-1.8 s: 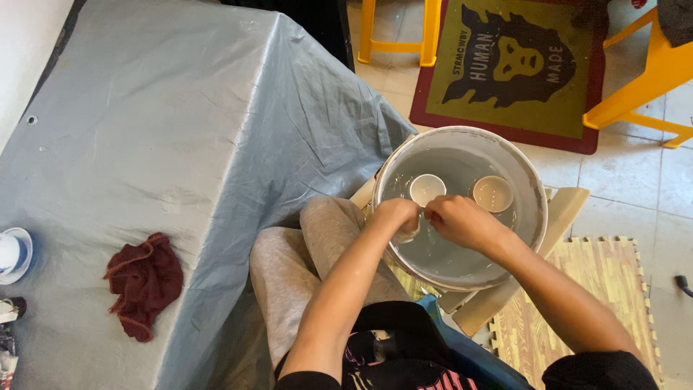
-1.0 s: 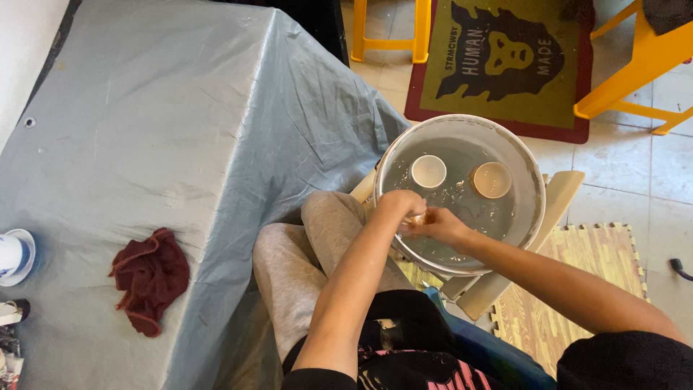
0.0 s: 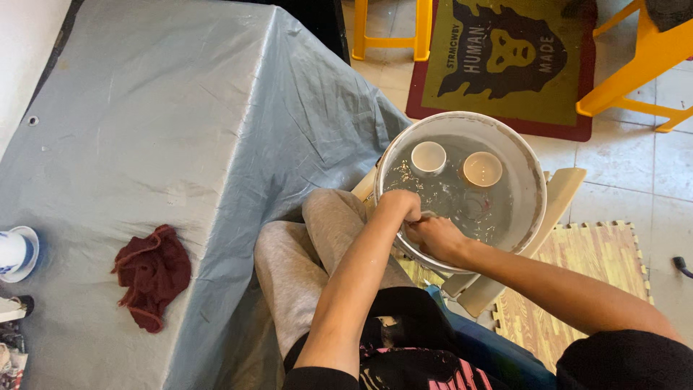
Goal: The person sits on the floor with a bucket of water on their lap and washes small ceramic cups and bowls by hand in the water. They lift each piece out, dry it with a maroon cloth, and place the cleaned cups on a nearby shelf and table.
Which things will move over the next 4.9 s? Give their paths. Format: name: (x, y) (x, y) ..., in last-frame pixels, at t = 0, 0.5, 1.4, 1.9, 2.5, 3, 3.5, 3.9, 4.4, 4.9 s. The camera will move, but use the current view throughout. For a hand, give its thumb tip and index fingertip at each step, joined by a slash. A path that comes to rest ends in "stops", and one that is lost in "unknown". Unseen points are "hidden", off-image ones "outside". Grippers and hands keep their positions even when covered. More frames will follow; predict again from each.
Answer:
orange-brown ceramic cup: (421, 224) (422, 222) (420, 216) (421, 212) (414, 216) (411, 215) (412, 215) (412, 219) (416, 224) (427, 238)
left hand: (409, 218)/(408, 220) (406, 219)/(406, 220) (401, 219)/(410, 215) (407, 206)/(410, 200) (408, 209)/(414, 200) (411, 211)/(412, 207) (411, 208)/(413, 199) (412, 206)/(411, 196) (409, 211)/(409, 208) (409, 210)/(409, 208)
right hand: (425, 246)/(419, 238) (421, 241)/(411, 234) (427, 238)/(416, 236) (418, 237)/(411, 215) (409, 235)/(411, 213) (402, 229)/(406, 219) (404, 231)/(409, 228) (399, 229)/(407, 220) (402, 230)/(406, 227) (409, 225)/(419, 234)

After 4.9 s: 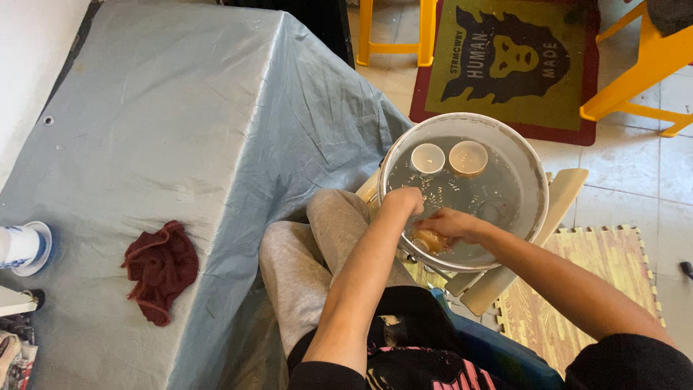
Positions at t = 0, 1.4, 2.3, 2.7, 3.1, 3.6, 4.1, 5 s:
orange-brown ceramic cup: (430, 238) (426, 206) (433, 202) (431, 212) (429, 212) (431, 201) (437, 195) (435, 185)
left hand: (412, 210)/(412, 209) (412, 201)/(414, 196) (422, 225)/(426, 185) (428, 230)/(428, 193) (430, 230)/(424, 208) (423, 216)/(428, 198) (441, 204)/(436, 193) (443, 162)/(444, 175)
right hand: (412, 224)/(422, 234) (424, 228)/(416, 205) (430, 185)/(417, 190) (428, 187)/(420, 201) (431, 186)/(423, 197) (431, 178)/(419, 185) (440, 170)/(432, 173) (437, 182)/(444, 157)

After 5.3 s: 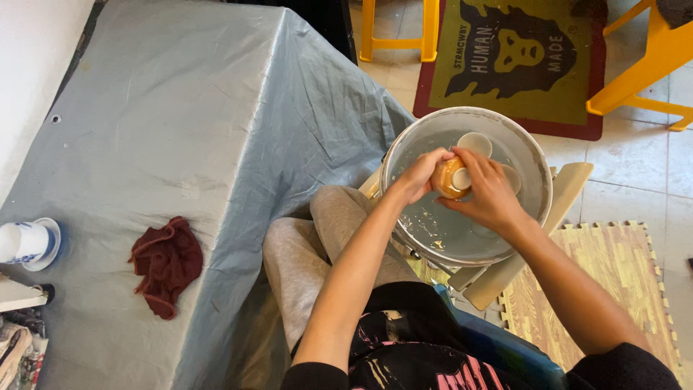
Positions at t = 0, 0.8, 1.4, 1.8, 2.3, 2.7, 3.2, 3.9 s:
orange-brown ceramic cup: (452, 178) (476, 181) (481, 180) (477, 182) (483, 180) (479, 182) (491, 166) (474, 168)
left hand: (447, 149)/(461, 157) (426, 195)/(434, 190) (422, 197)/(434, 185) (427, 198)/(434, 189) (429, 201)/(436, 186) (432, 200)/(434, 194) (435, 213)/(442, 202) (221, 218)/(204, 202)
right hand: (443, 203)/(456, 148) (460, 203)/(483, 158) (460, 201)/(490, 159) (459, 202)/(486, 160) (464, 196)/(487, 161) (460, 200)/(487, 157) (470, 185)/(492, 143) (456, 187)/(468, 149)

